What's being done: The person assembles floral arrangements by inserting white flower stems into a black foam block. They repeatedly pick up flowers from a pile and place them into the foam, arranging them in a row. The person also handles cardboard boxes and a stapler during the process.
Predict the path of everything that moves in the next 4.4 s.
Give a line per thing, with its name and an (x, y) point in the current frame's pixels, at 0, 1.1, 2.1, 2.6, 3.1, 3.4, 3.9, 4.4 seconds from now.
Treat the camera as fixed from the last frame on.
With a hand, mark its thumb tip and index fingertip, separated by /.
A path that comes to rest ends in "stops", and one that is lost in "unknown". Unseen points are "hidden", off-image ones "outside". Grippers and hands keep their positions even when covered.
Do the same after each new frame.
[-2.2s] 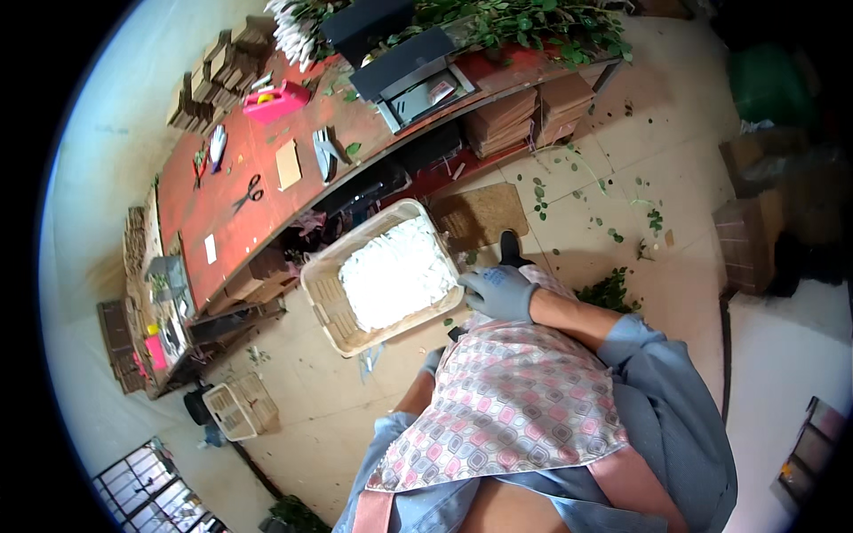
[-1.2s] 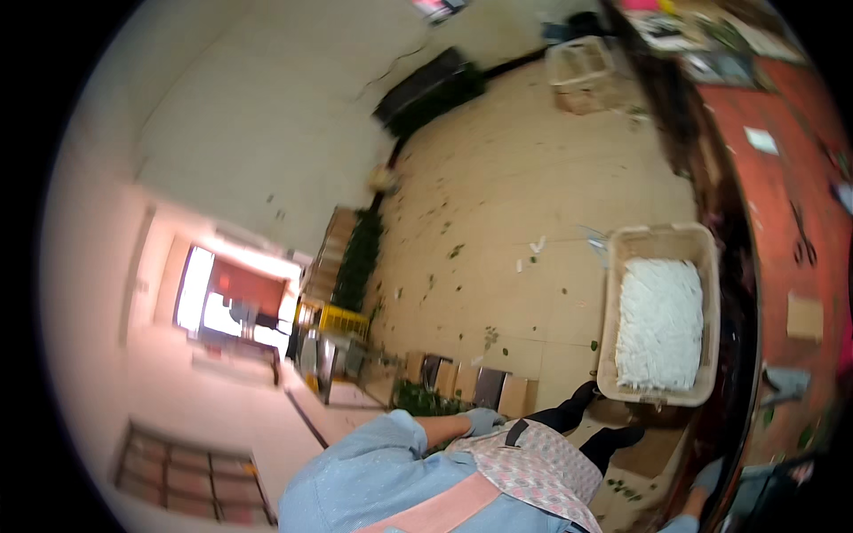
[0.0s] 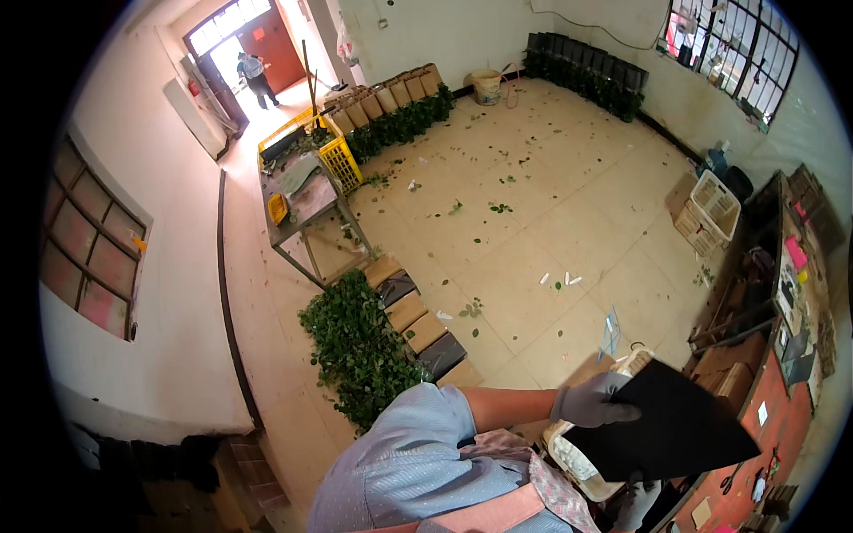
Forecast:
black corrugated sheet: (662, 424) outside hidden outside outside outside outside outside
left hand: (631, 416)/(640, 407) outside outside outside outside outside outside outside
right hand: (635, 476)/(647, 462) outside unknown

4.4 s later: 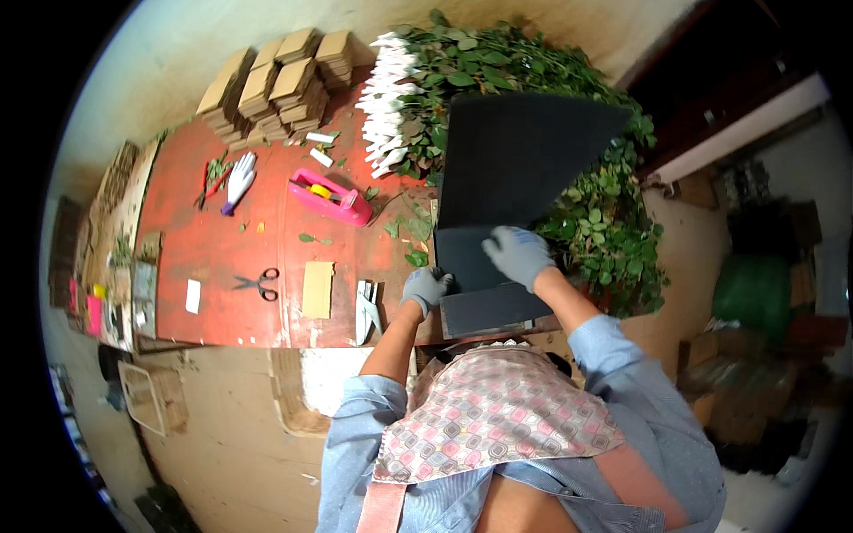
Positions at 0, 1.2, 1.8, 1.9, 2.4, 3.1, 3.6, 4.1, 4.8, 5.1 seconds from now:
black corrugated sheet: (500, 207) (465, 216) (468, 236) (476, 236) (479, 237) (479, 234) (484, 234) (473, 234) (476, 227) (480, 224)
small brown cardboard piece: (317, 289) (317, 289) (317, 289) (317, 289) (317, 289) (321, 258) (463, 262) (466, 261) (456, 254) (455, 250)
left hand: (449, 276)/(441, 279) (474, 263)/(490, 230) (489, 207)/(475, 210) (496, 192)/(481, 193) (360, 239)/(345, 237) (315, 260)/(317, 260) (457, 265)/(454, 274) (445, 266)/(446, 260) (474, 310)/(462, 281) (471, 312)/(475, 285)
right hand: (487, 242)/(501, 240) (431, 266)/(440, 253) (437, 256)/(436, 245) (437, 245)/(430, 232) (472, 260)/(462, 234) (471, 259)/(460, 231) (480, 257)/(466, 242) (470, 250)/(473, 259) (471, 250)/(475, 248) (469, 258)/(461, 244)

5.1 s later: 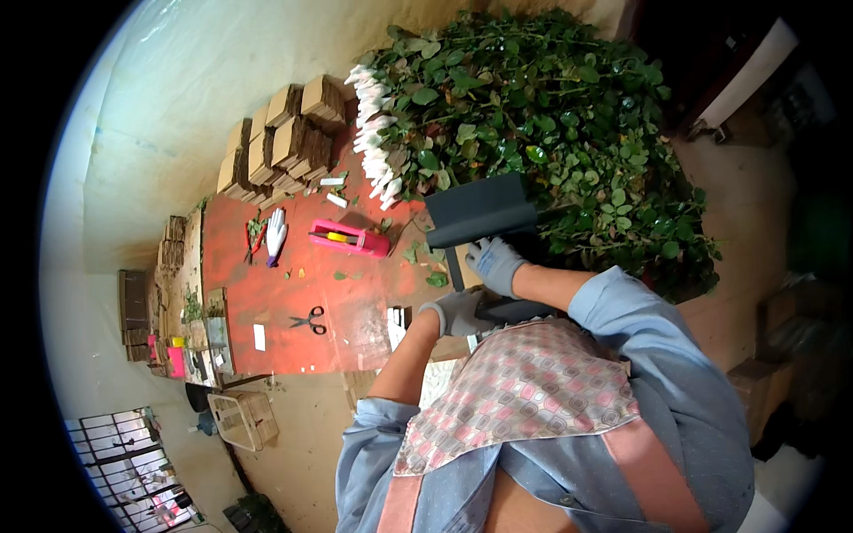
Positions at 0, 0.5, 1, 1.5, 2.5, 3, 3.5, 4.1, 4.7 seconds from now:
leafy rose stem: hidden hidden hidden (399, 81) (549, 255) (515, 303) (510, 301) (531, 291) (554, 280)
white mesh bud sleeve: hidden hidden hidden (195, 183) (463, 264) (475, 306) hidden hidden hidden
left hand: (489, 327)/(494, 297) (491, 330)/(487, 298) (488, 328)/(482, 299) (487, 326)/(483, 301) (495, 329)/(495, 298) (467, 311)/(463, 306) (384, 373)/(375, 369) (485, 329)/(485, 301) (485, 329)/(490, 308)
right hand: (486, 271)/(477, 258) (449, 246)/(451, 238) (485, 135)/(479, 120) (500, 58)/(465, 44) (488, 268)/(483, 259) (491, 297)/(489, 295) (489, 301)/(488, 300) (490, 297)/(491, 298) (460, 118)/(456, 109)

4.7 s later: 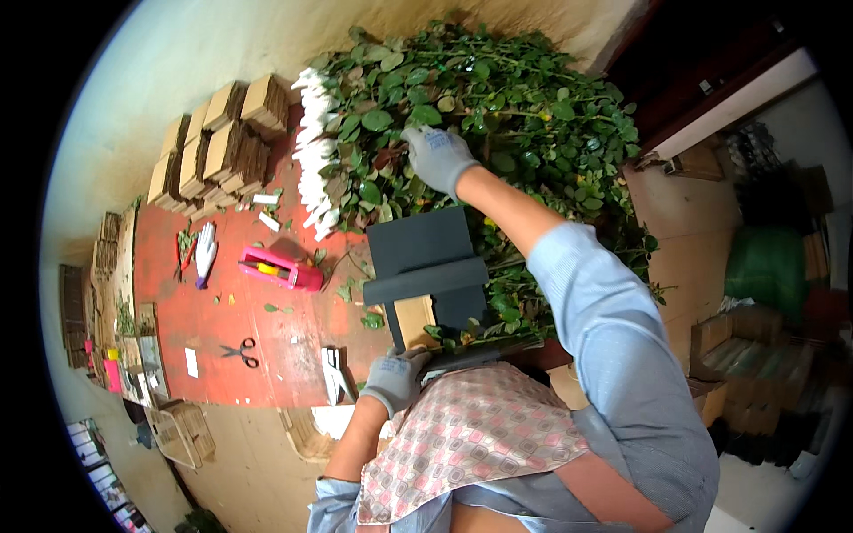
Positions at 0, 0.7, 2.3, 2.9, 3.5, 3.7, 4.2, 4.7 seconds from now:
leafy rose stem: hidden (471, 121) (546, 160) (506, 308) (482, 314) stops
white mesh bud sleeve: hidden hidden (457, 146) (414, 330) (400, 339) (405, 341) (398, 338) hidden
left hand: (423, 377)/(428, 355) (423, 366)/(426, 352) (425, 364)/(427, 353) (424, 368)/(430, 352) (428, 374)/(431, 355) (407, 354)/(407, 339) (379, 343)/(375, 340) (427, 381)/(424, 345)
right hand: (412, 150)/(408, 139) (441, 143)/(438, 129) (597, 196)/(586, 176) (528, 306)/(522, 301) (423, 338)/(420, 332) (429, 335)/(422, 330) (427, 335)/(422, 328) (423, 337)/(416, 332)

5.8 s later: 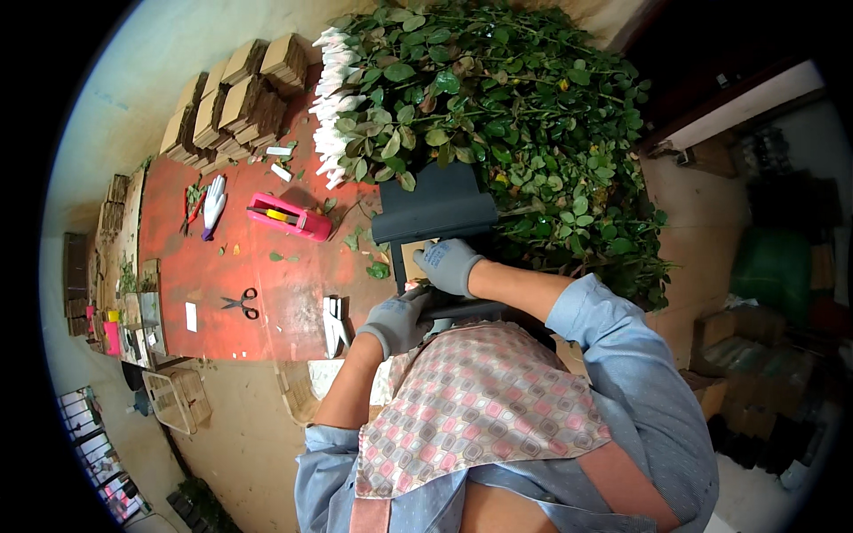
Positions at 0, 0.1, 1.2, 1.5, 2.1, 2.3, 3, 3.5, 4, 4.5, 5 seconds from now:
leafy rose stem: hidden hidden (480, 124) (472, 123) (476, 246) (509, 258) (499, 255) (492, 276) (488, 273) stops
white mesh bud sleeve: hidden hidden hidden hidden (340, 294) (401, 274) (414, 261) (413, 273) (412, 273) (359, 284) (342, 286)
left hand: (429, 322)/(431, 293) (429, 322)/(432, 294) (424, 328)/(428, 299) (425, 326)/(427, 299) (433, 315)/(432, 292) (432, 319)/(428, 303) (430, 323)/(430, 298) (403, 279)/(403, 266) (395, 275)/(395, 271) (369, 298)/(355, 273) (428, 326)/(430, 288)
right hand: (432, 270)/(426, 260) (436, 271)/(433, 261) (469, 152)/(459, 130) (465, 160)/(463, 146) (521, 242)/(509, 229) (549, 259)/(539, 249) (440, 266)/(426, 253) (443, 269)/(423, 255) (439, 266)/(429, 257) (438, 273)/(431, 266) (434, 271)/(430, 265)

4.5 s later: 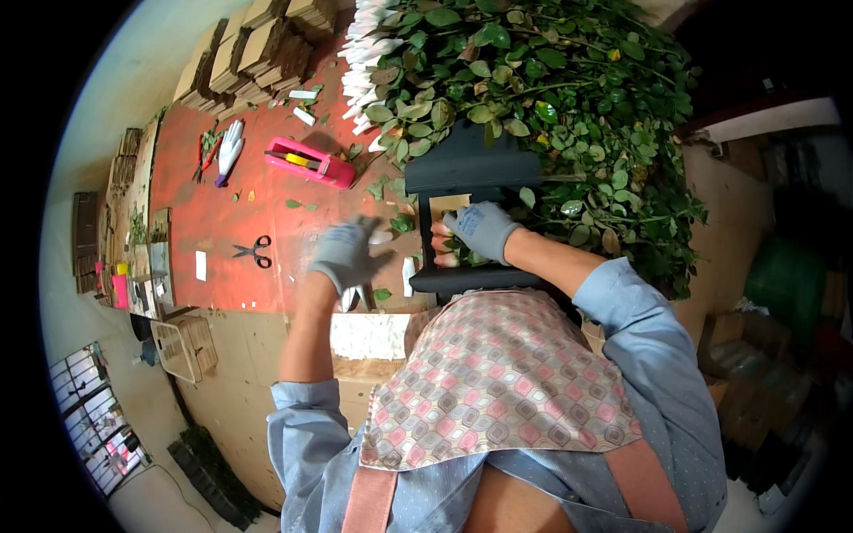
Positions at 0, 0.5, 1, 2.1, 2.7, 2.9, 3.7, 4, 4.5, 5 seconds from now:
leafy rose stem: (520, 237) (522, 233) (547, 227) (547, 227) (547, 227) hidden hidden hidden hidden hidden
leafy rose stem: hidden hidden hidden outside (546, 154) (559, 206) (556, 213) (552, 219) (547, 218) (555, 216)
white mesh bud sleeve: (380, 237) (362, 239) stops
white mesh bud sleeve: hidden hidden hidden outside (353, 210) (423, 233) (438, 214) (434, 212) (392, 209) (323, 227)
left hand: (391, 253)/(377, 226) (451, 287)/(456, 246) (451, 286)/(452, 252) (453, 275)/(451, 255) (465, 277)/(457, 255) (459, 280)/(457, 251) (461, 288)/(454, 245) (427, 220)/(425, 209) (383, 218)/(375, 214) (438, 254)/(452, 227)
right hand: (465, 231)/(458, 224) (461, 229)/(457, 223) (438, 113)/(427, 92) outside (598, 148)/(576, 121) (585, 210)/(575, 198) (476, 210)/(453, 187) (470, 213)/(451, 194) stops

